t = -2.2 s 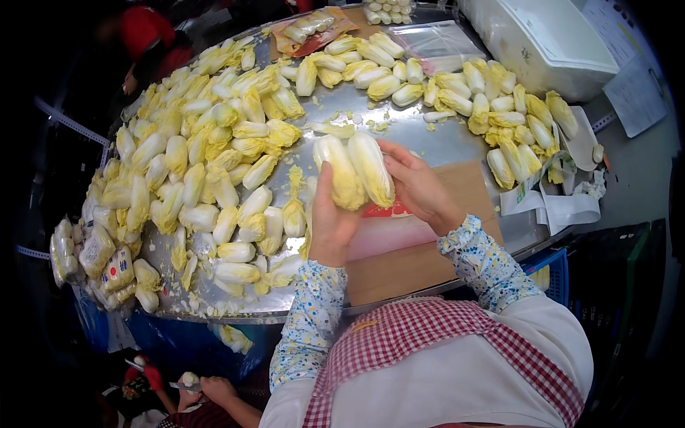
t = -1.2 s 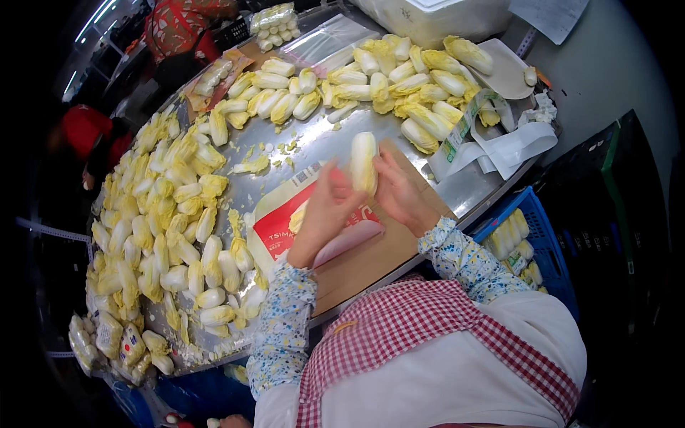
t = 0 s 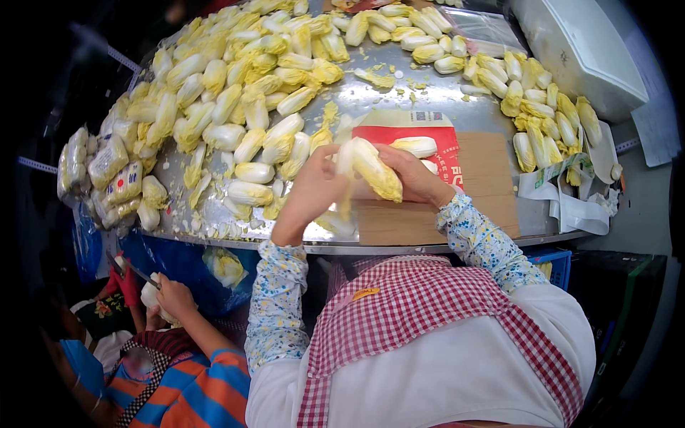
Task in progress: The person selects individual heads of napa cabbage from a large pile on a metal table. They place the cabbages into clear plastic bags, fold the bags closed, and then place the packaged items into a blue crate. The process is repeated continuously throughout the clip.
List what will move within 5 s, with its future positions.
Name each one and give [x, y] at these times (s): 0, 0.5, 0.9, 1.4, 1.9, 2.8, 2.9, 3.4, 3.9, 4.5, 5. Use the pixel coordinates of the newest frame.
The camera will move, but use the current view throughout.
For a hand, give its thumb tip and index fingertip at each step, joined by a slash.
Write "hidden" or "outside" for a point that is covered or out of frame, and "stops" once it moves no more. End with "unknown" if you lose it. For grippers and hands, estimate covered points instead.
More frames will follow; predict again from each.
plump napa cabbage head: [374, 169] [380, 168] [414, 156] [442, 168] [408, 170] [413, 184] [407, 186] [415, 189] [413, 190] [411, 191] [420, 193]
slender napa cabbage head: [413, 147] [413, 147] [413, 147] [413, 147] [410, 141] [413, 145] [414, 146] [427, 159] [422, 158] [424, 153] [428, 152]
left hand: [343, 180]/[343, 152] [294, 181]/[285, 161] [397, 150]/[401, 134] [426, 152]/[430, 160] [403, 147]/[398, 133] [404, 167]/[416, 146] [409, 160]/[419, 135] [424, 155]/[427, 150] [401, 174]/[423, 147] [399, 176]/[430, 152] [410, 176]/[436, 148]
right hand: [376, 162]/[361, 153] [387, 147]/[360, 156] [430, 155]/[423, 141] [453, 161]/[449, 158] [424, 179]/[431, 156] [425, 199]/[427, 180] [420, 201]/[422, 180] [428, 203]/[433, 185] [426, 205]/[433, 184] [428, 207]/[431, 185] [434, 209]/[438, 189]

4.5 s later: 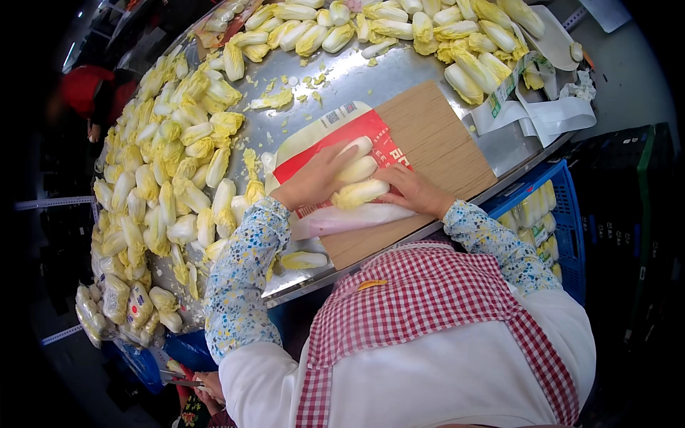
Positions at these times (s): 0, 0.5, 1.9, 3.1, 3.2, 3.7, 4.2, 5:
plump napa cabbage head: [361, 194] [369, 193] [380, 172] hidden hidden hidden hidden hidden
slender napa cabbage head: [354, 150] [357, 145] [378, 141] hidden hidden hidden hidden hidden
red and cream wrapping sheet: [337, 171] [337, 171] [340, 167] [360, 188] [361, 186] [356, 187] [359, 186] [339, 191]
clear plastic bag: outside outside outside outside outside outside [423, 39] [424, 102]
left hand: [342, 185]/[357, 148] [352, 179]/[362, 139] [380, 184]/[374, 139] [396, 193]/[392, 165] [395, 195]/[391, 167] [402, 200]/[404, 181] [389, 202]/[397, 172] [367, 202]/[364, 173]
right hand: [385, 200]/[378, 177] [392, 199]/[385, 179] [394, 184]/[387, 176] [373, 51]/[367, 46] outside outside [457, 88]/[459, 84] [391, 161]/[392, 148]

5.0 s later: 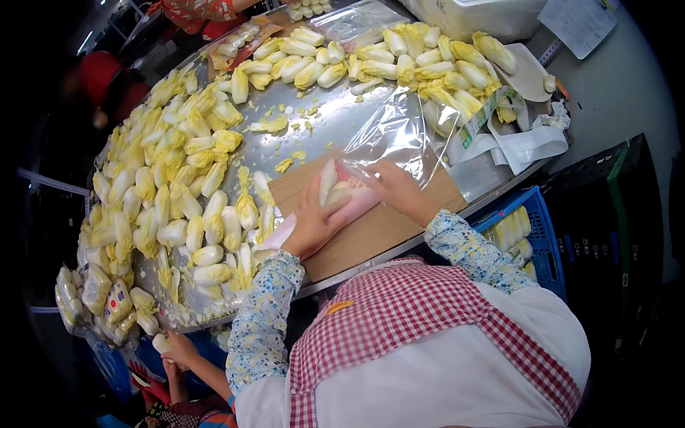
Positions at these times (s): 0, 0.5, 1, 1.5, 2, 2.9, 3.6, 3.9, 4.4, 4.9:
plump napa cabbage head: hidden [349, 212] [349, 221] [335, 236] [339, 230] hidden hidden hidden hidden hidden
pale napa cabbage head: [340, 193] [340, 199] [342, 205] [342, 207] [341, 203] hidden hidden hidden hidden hidden
red and cream wrapping sheet: [321, 209] [320, 217] [323, 224] [325, 228] [325, 225] [324, 218] [322, 218] [325, 212] [326, 218] [318, 209]
clear plastic bag: [401, 134] [399, 147] stops
left hand: [346, 222]/[344, 196] [326, 201]/[326, 175] [334, 223]/[343, 192] [334, 222]/[345, 192] [332, 219]/[341, 191] [343, 203]/[338, 174] [355, 232]/[349, 194] [352, 229]/[351, 193] [348, 230]/[350, 198] [335, 213]/[341, 185]
right hand: [368, 185]/[371, 174] [366, 226]/[365, 218] [366, 242]/[359, 230] [360, 247]/[350, 243] [363, 240]/[356, 236] [348, 202]/[339, 195] [358, 208]/[346, 193] [361, 204]/[351, 188] [385, 183]/[390, 178] [388, 176]/[390, 171]

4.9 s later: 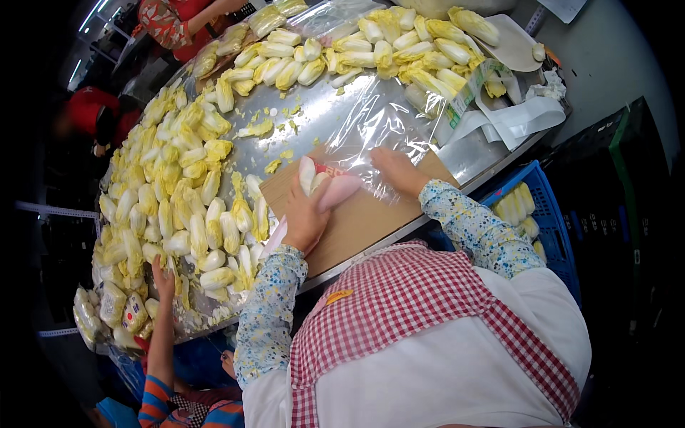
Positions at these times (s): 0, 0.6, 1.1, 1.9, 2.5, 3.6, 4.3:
red and cream wrapping sheet: [308, 205] [344, 214] [336, 202] [344, 188] [283, 207] [299, 186] [272, 195]
clear plastic bag: [380, 137] [374, 135] [382, 131] [370, 133] [325, 149] [323, 143] [325, 166]
left hand: [326, 208]/[328, 180] [362, 228]/[371, 201] [365, 197]/[361, 171] [343, 169]/[332, 152] [279, 178]/[281, 160] [225, 330]/[223, 330] [289, 183]/[286, 175]
right hand: [376, 166]/[377, 160] [380, 174]/[369, 167] [349, 163]/[342, 158] [361, 162]/[364, 138] [287, 169]/[276, 151] [285, 207]/[263, 203] [295, 259]/[270, 239]

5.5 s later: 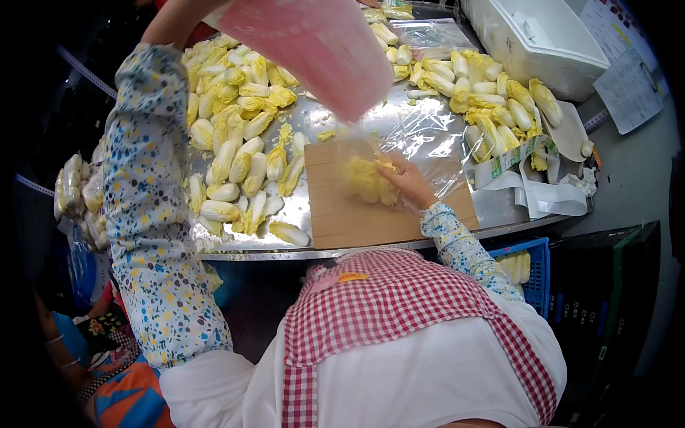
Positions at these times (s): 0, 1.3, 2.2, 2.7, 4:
plump napa cabbage head: [383, 190] [398, 180] [397, 187] stops
pale napa cabbage head: [369, 182] [390, 168] stops
slender napa cabbage head: [356, 171] [380, 153] stops
small napa cabbage head: hidden hidden [327, 185] [359, 195] [366, 199]
red and cream wrapping sheet: [316, 48] [368, 180] stops
left hand: outside [270, 119]/[266, 108] [329, 190]/[317, 179] [356, 206]/[358, 185] [372, 176]/[364, 166]
right hand: [381, 171]/[375, 164] [367, 205]/[361, 175] [350, 180]/[353, 177] [403, 150]/[403, 147] [397, 166]/[403, 169]

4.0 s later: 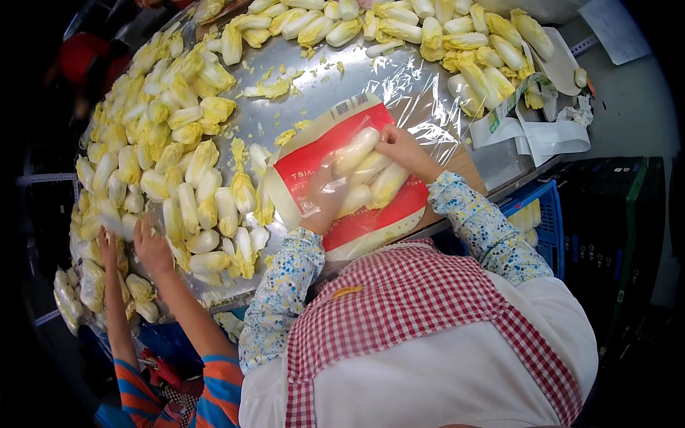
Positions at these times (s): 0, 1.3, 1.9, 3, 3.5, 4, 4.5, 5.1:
slender napa cabbage head: [355, 150] [346, 136] stops
small napa cabbage head: [353, 199] [363, 180] [371, 163] [365, 168] [368, 168] [364, 158] [359, 152] [353, 153]
left hand: [350, 170]/[338, 162] [362, 199]/[352, 181] [370, 189]/[369, 161] [342, 153]/[343, 158] [353, 166]/[345, 155] [369, 180]/[362, 172] [362, 161]/[356, 150] [355, 160]/[344, 158]
right hand: [375, 147]/[382, 147] [390, 139]/[390, 135] [388, 150]/[384, 144] [372, 138]/[377, 127] [380, 137]/[381, 128] [381, 137]/[384, 131] stops

